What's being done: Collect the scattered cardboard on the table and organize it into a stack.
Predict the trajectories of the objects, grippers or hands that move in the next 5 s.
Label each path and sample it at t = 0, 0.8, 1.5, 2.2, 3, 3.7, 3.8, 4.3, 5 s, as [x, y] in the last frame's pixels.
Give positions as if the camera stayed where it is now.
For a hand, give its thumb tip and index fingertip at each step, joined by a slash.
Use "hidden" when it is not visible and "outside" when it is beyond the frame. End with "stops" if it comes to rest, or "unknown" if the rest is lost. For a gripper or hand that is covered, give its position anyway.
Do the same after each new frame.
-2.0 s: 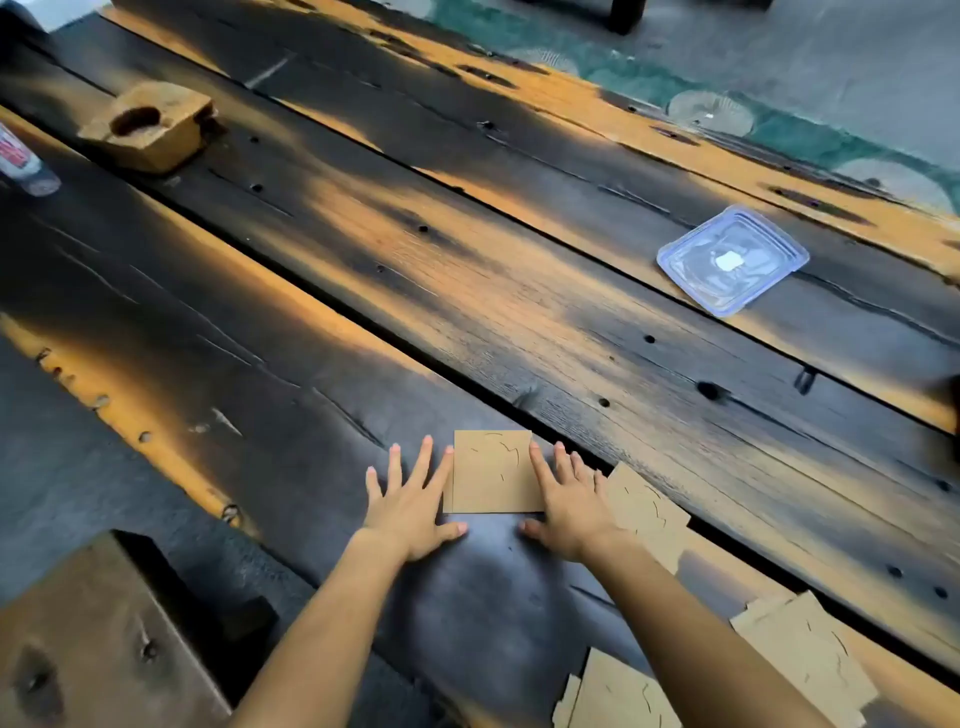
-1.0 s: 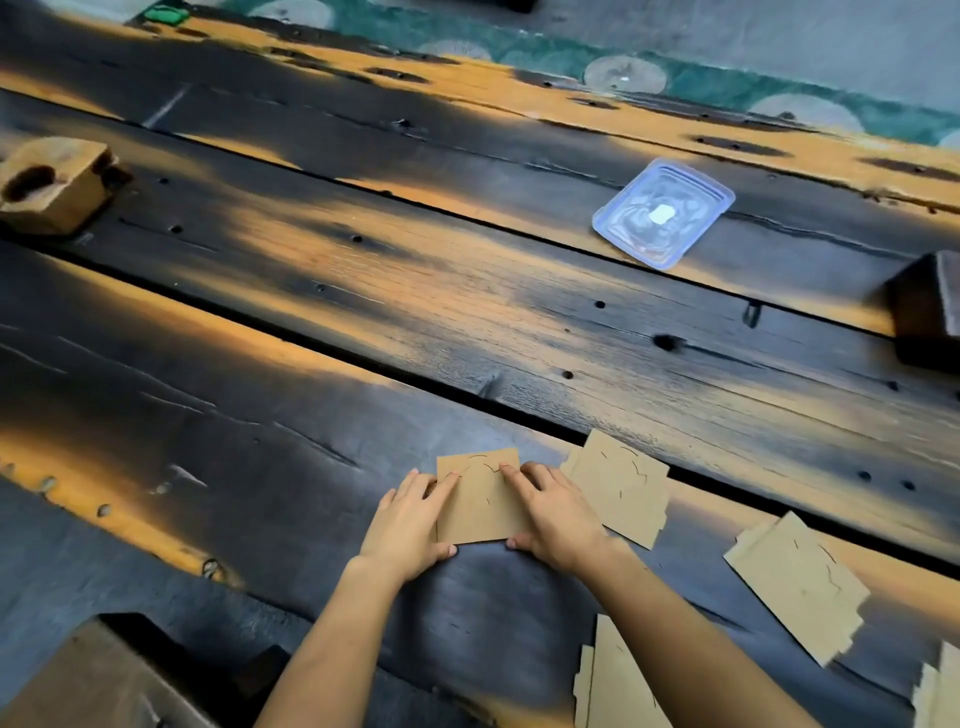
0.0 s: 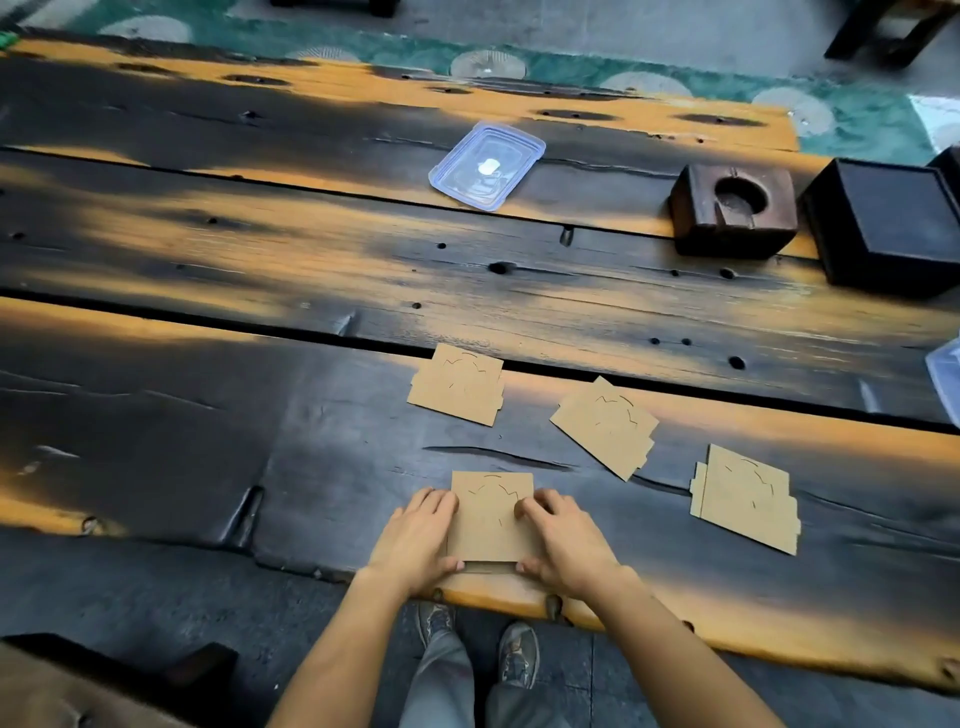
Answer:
flat brown cardboard piece: [492, 516] [485, 522] [483, 527] [493, 547] [493, 547] [493, 547] [493, 547] [493, 547] hidden
flat brown cardboard piece: [458, 384] [458, 384] [458, 384] [461, 379] [461, 379] [474, 408] [479, 419] [492, 500] [493, 520]
left hand: [464, 561]/[454, 505] [456, 554]/[453, 511] [462, 497]/[439, 468] [429, 416]/[439, 359] [433, 406]/[445, 361] [448, 438]/[453, 390] [452, 451]/[457, 402] [464, 539]/[466, 483] [459, 562]/[457, 518]
right hand: [516, 562]/[520, 509] [532, 567]/[527, 515] [506, 508]/[521, 466] [471, 423]/[496, 360] [470, 413]/[492, 355] [490, 441]/[509, 378] [493, 453]/[513, 388] [510, 539]/[532, 462] [519, 563]/[526, 505]

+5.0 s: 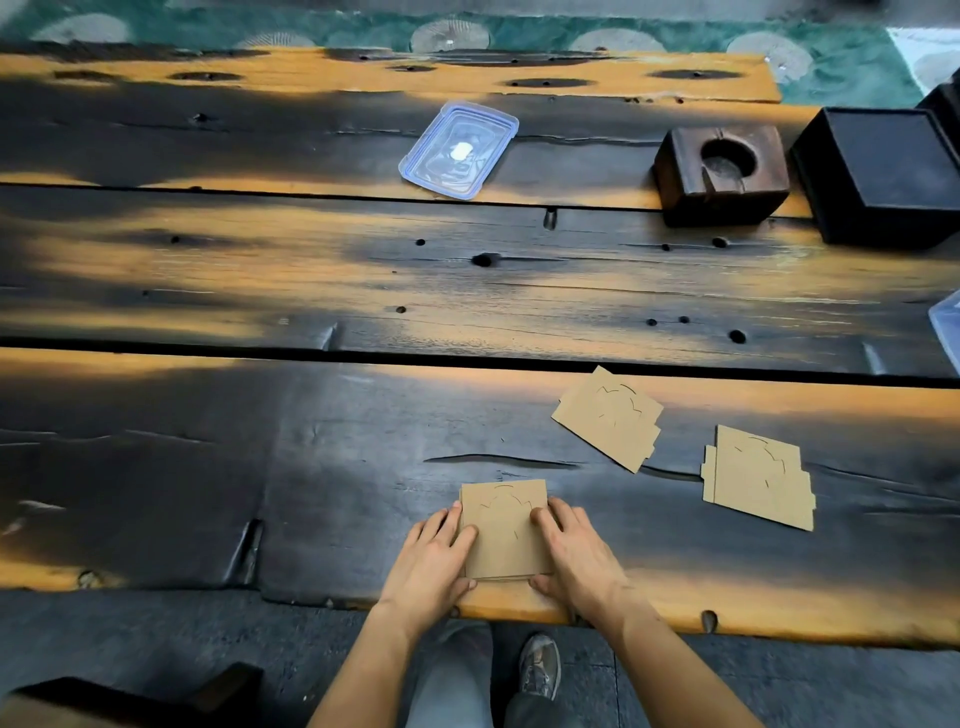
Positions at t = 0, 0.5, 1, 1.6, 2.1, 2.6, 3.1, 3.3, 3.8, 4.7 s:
flat brown cardboard piece: [504, 528] [501, 507] [489, 494] [498, 491] [491, 504] [491, 504] [491, 504] [491, 504] [491, 504] hidden
flat brown cardboard piece: [609, 417] [609, 417] [609, 417] [609, 417] [608, 420] [614, 411] [590, 407] [546, 417] [491, 467] [487, 490]
left hand: [473, 577]/[466, 530] [468, 548]/[467, 508] [451, 531]/[456, 488] [496, 516]/[471, 478] [545, 444]/[577, 381] [571, 433]/[593, 370] [556, 434]/[570, 374] [516, 443]/[524, 379] [462, 506]/[455, 452] [453, 534]/[461, 480]
right hand: [535, 572]/[536, 511] [538, 552]/[533, 495] [525, 541]/[522, 487] [524, 522]/[542, 464] [612, 464]/[650, 406] [630, 445]/[644, 396] [608, 446]/[619, 394] [566, 453]/[575, 399] [514, 512]/[521, 459] [521, 539]/[520, 486]

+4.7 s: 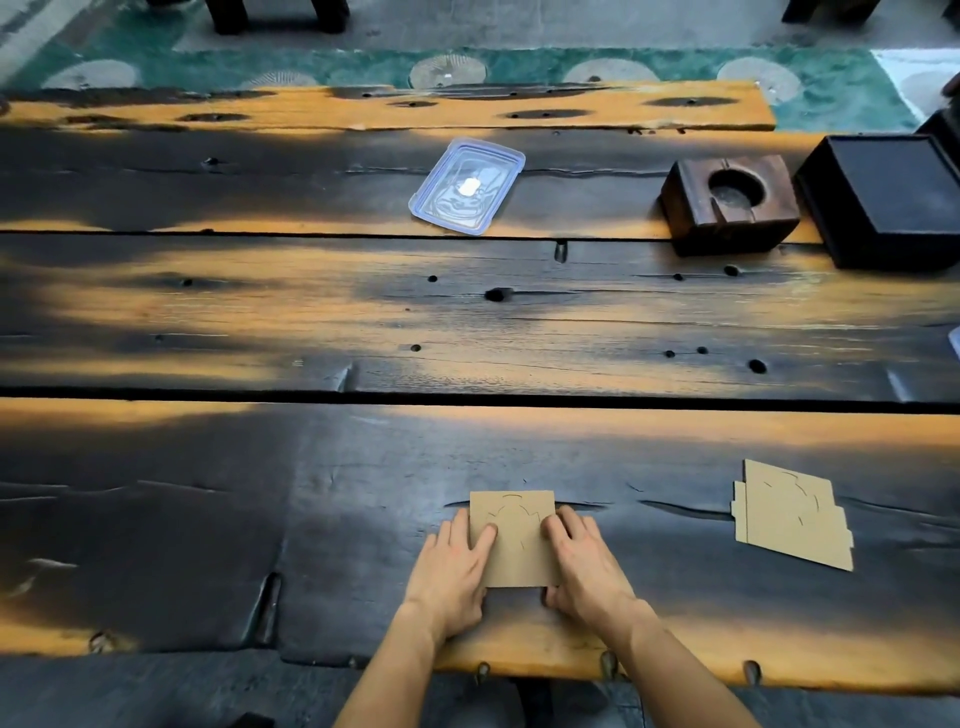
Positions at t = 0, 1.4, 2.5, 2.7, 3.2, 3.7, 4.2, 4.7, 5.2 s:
flat brown cardboard piece: [794, 513] [786, 511] [771, 507] [755, 506] [662, 504] [559, 514] [505, 531] [503, 530] [515, 536]
left hand: [479, 585]/[484, 525] [743, 550]/[741, 473] [748, 536]/[745, 483] [727, 536]/[728, 483] [631, 541]/[630, 486] [527, 556]/[527, 500] [478, 570]/[477, 510] [484, 577]/[475, 514] [468, 580]/[485, 514]
right hand: [551, 588]/[546, 531] [799, 563]/[808, 482] [801, 549]/[808, 472] [782, 549]/[790, 475] [686, 553]/[692, 485] [578, 565]/[591, 493] [525, 575]/[535, 503] [533, 570]/[532, 506] [567, 569]/[539, 520]

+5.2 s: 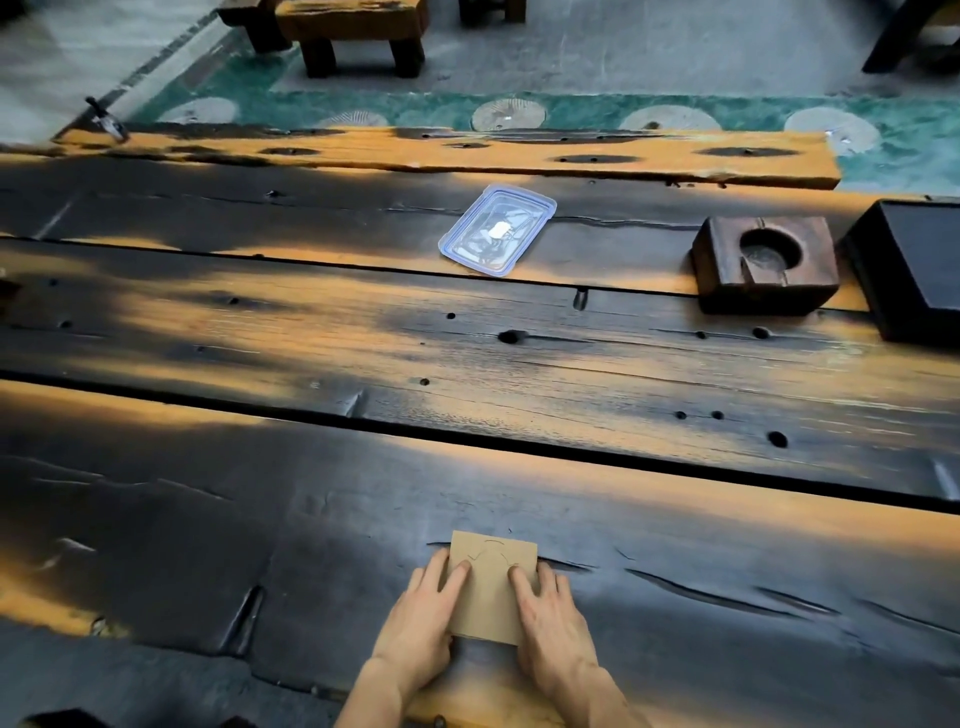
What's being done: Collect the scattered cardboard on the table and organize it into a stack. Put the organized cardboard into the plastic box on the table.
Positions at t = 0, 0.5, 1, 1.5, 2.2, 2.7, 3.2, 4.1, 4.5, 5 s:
flat brown cardboard piece: [490, 587] [492, 583] [486, 579] [495, 555] [535, 381] [552, 392] [563, 389] [637, 402] [729, 538] outside
left hand: [436, 625]/[463, 559] [445, 623]/[466, 556] [469, 624]/[463, 546] [461, 523]/[454, 536] [473, 352]/[505, 362] [504, 348]/[521, 370] [512, 360]/[536, 361] [599, 357]/[612, 378] [721, 526]/[685, 462] outside/[900, 654]
right hand: [539, 631]/[517, 573] [525, 632]/[526, 572] [496, 636]/[520, 567] [520, 561]/[544, 555] [590, 366]/[573, 360] [606, 370]/[585, 371] [617, 362]/[588, 380] [738, 369]/[671, 403] [933, 534]/[810, 520] outside

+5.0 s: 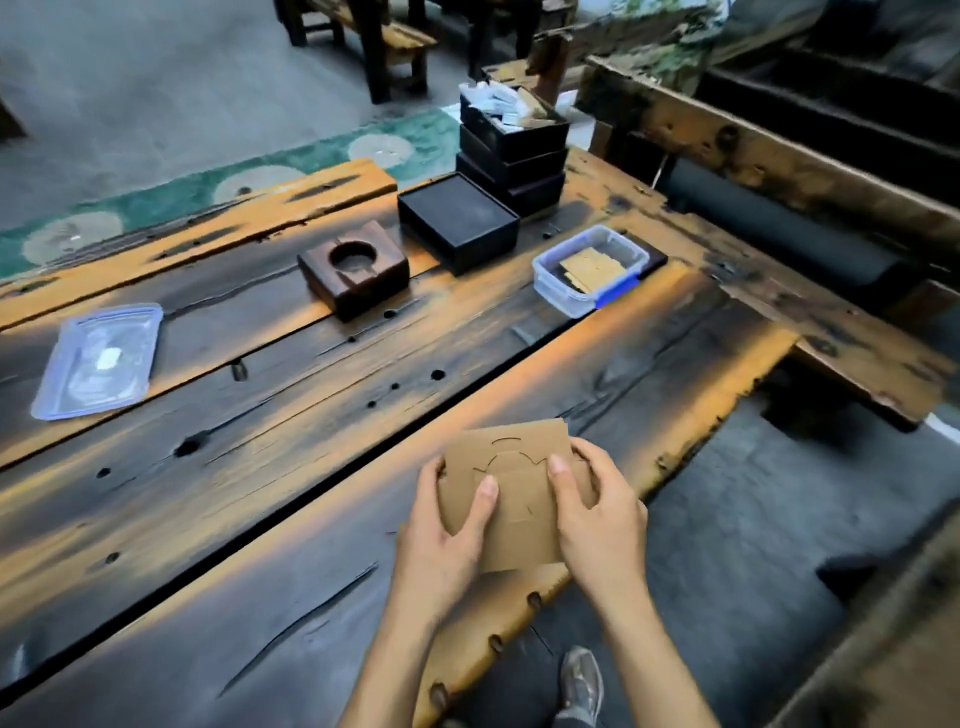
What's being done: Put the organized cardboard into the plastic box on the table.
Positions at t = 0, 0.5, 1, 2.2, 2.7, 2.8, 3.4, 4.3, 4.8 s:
flat brown cardboard piece: [511, 494] [707, 423] [757, 364] [609, 245] [601, 257] [601, 259] [599, 257] [593, 269] [594, 266]
left hand: [494, 482]/[467, 453] [718, 408]/[680, 399] [771, 344]/[731, 344] [610, 246]/[591, 243] [599, 265]/[578, 262] [600, 265]/[574, 267] [618, 264]/[590, 259] [603, 294]/[581, 266] [624, 257]/[589, 250]
right hand: [558, 459]/[559, 443] [752, 403]/[752, 381] [789, 347]/[787, 336] [646, 226]/[644, 224] [627, 240]/[621, 238] [627, 242]/[620, 238] [628, 262]/[614, 244] [625, 272]/[603, 248] [622, 248]/[609, 233]

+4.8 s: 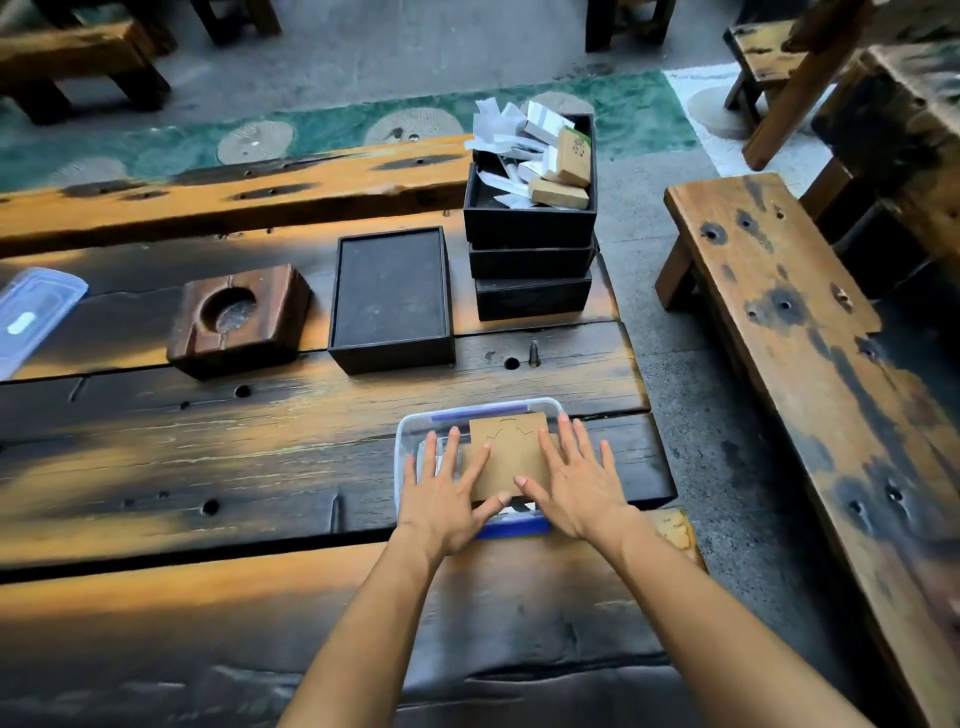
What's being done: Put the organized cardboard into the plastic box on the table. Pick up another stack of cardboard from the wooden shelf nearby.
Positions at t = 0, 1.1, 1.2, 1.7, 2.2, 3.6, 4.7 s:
left hand: [506, 493]/[485, 441] outside/[594, 648] outside/[620, 689] outside outside unknown
right hand: [519, 472]/[544, 424] outside outside outside outside unknown

